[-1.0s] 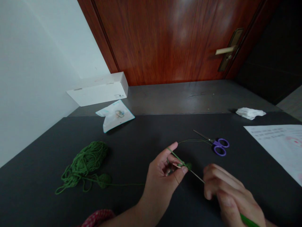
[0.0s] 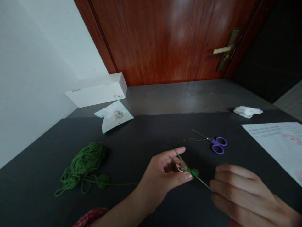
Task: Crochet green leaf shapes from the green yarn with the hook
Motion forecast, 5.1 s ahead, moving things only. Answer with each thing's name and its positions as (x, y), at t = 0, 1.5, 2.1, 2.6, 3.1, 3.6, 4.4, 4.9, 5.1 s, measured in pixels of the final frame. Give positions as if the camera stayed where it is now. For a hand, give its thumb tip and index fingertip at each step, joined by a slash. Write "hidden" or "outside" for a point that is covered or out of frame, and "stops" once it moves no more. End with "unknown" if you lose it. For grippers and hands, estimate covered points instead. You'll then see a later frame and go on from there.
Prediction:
crochet hook with green handle: (224, 202) (229, 187) (231, 199) (229, 200) (221, 200) (236, 202) (244, 210) (246, 177) (240, 178)
green crochet leaf piece with stitch marker: (193, 173) (188, 163) (191, 166) (187, 164) (192, 176) (194, 186) (197, 208) (196, 185) (192, 173)
left hand: (197, 176)/(188, 150) (189, 164)/(185, 149) (191, 167)/(181, 143) (188, 166)/(187, 163) (197, 181)/(190, 149) (197, 190)/(197, 159) (194, 211)/(211, 193) (197, 187)/(199, 163) (196, 177)/(192, 153)
right hand: outside/(207, 211) (225, 175)/(210, 188) (232, 200)/(210, 202) (210, 188)/(204, 199) (223, 226)/(205, 204) outside/(235, 225) (264, 226)/outside (234, 166)/(232, 194) (229, 165)/(221, 186)

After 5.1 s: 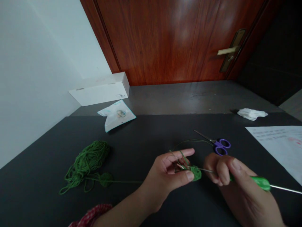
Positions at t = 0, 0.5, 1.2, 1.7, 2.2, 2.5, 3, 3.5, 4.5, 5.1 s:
crochet hook with green handle: (245, 180) (211, 200) (242, 206) (256, 212) (273, 203) (244, 182) (213, 195) (251, 204) (233, 193) (214, 200)
green crochet leaf piece with stitch marker: (195, 173) (195, 176) (199, 192) (199, 205) (199, 204) (195, 178) (197, 180) (195, 196) (194, 175) (195, 175)
left hand: (200, 178)/(195, 154) (198, 173)/(188, 146) (203, 200)/(208, 170) (197, 210)/(214, 185) (196, 204)/(214, 185) (200, 183)/(198, 161) (201, 186)/(196, 154) (193, 198)/(211, 175) (199, 178)/(188, 148) (200, 183)/(186, 148)
right hand: (234, 167)/(226, 187) (201, 189)/(199, 195) outside (271, 224)/outside (256, 189)/(245, 218) (227, 163)/(218, 188) (206, 211)/(200, 198) (267, 219)/(243, 221) (212, 178)/(208, 192) (202, 187)/(200, 191)

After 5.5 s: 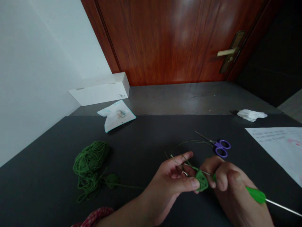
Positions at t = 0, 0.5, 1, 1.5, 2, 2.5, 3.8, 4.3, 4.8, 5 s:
crochet hook with green handle: (238, 187) (231, 168) (253, 174) (253, 208) (211, 200) (235, 210) (232, 173) (234, 182) (234, 200) (209, 199)
green crochet leaf piece with stitch marker: (201, 182) (201, 182) (202, 183) (194, 176) (196, 173) (199, 181) (193, 167) (190, 166) (188, 168) (191, 170)
left hand: (206, 185)/(194, 155) (205, 185)/(194, 154) (208, 187)/(196, 154) (198, 178)/(189, 150) (200, 179)/(190, 148) (202, 190)/(196, 155) (197, 170)/(189, 146) (195, 168)/(186, 145) (191, 168)/(177, 139) (194, 173)/(183, 141)
right hand: (234, 176)/(222, 193) (219, 152)/(230, 179) (230, 157)/(239, 189) (237, 191)/(233, 214) (200, 203)/(199, 206) (245, 226)/(225, 225) (223, 155)/(218, 173) (222, 165)/(211, 186) (214, 185)/(208, 199) (201, 195)/(200, 199)

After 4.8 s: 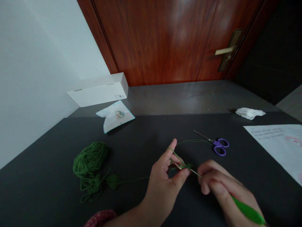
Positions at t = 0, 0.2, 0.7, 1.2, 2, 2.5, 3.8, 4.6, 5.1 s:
crochet hook with green handle: (231, 199) (207, 198) (217, 204) (208, 199) (245, 207) (256, 183) (245, 207) (265, 189) (238, 184)
green crochet leaf piece with stitch marker: (186, 167) (189, 170) (198, 182) (194, 176) (199, 193) (201, 195) (198, 194) (197, 202) (193, 176)
left hand: (190, 168)/(176, 139) (192, 172)/(181, 141) (207, 191)/(192, 147) (199, 180)/(189, 146) (203, 198)/(203, 164) (203, 196)/(206, 169) (202, 198)/(206, 166) (198, 203)/(212, 175) (198, 175)/(186, 145)
right hand: (212, 185)/(206, 198) (198, 195)/(198, 198) (214, 224)/(202, 210) (194, 195)/(195, 194) (260, 219)/(238, 221) (240, 167)/(234, 195) (269, 223)/(244, 222) (250, 180)/(245, 205) (228, 168)/(216, 184)

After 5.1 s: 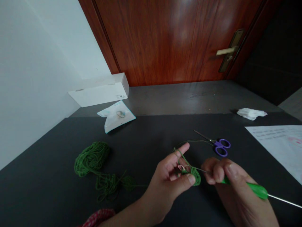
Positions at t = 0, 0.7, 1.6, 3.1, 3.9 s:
crochet hook with green handle: (241, 185) (238, 209) (229, 173) (215, 201) (220, 161)
green crochet leaf piece with stitch marker: (195, 177) (196, 189) (195, 175) (196, 172) (198, 177)
left hand: (200, 176)/(188, 145) (199, 189)/(202, 156) (199, 177)/(189, 146) (200, 178)/(184, 145) (203, 179)/(186, 146)
right hand: (231, 169)/(218, 185) outside/(223, 212) (222, 160)/(215, 174) (202, 190)/(198, 189) (209, 147)/(215, 170)

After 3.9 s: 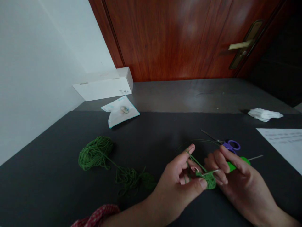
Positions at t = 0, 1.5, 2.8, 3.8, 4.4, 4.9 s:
crochet hook with green handle: (235, 165) (268, 179) (228, 204) (240, 168) (239, 182) (219, 202)
green crochet leaf piece with stitch marker: (209, 180) (209, 180) (207, 178) (205, 171) (196, 160) (199, 168)
left hand: (217, 183)/(195, 146) (214, 184)/(197, 150) (217, 185)/(199, 147) (210, 177)/(202, 146) (199, 161)/(183, 137) (205, 170)/(189, 140)
right hand: (222, 149)/(229, 174) (241, 156)/(242, 189) outside/(215, 207) (225, 154)/(224, 173) (233, 165)/(222, 178) (207, 195)/(206, 196)

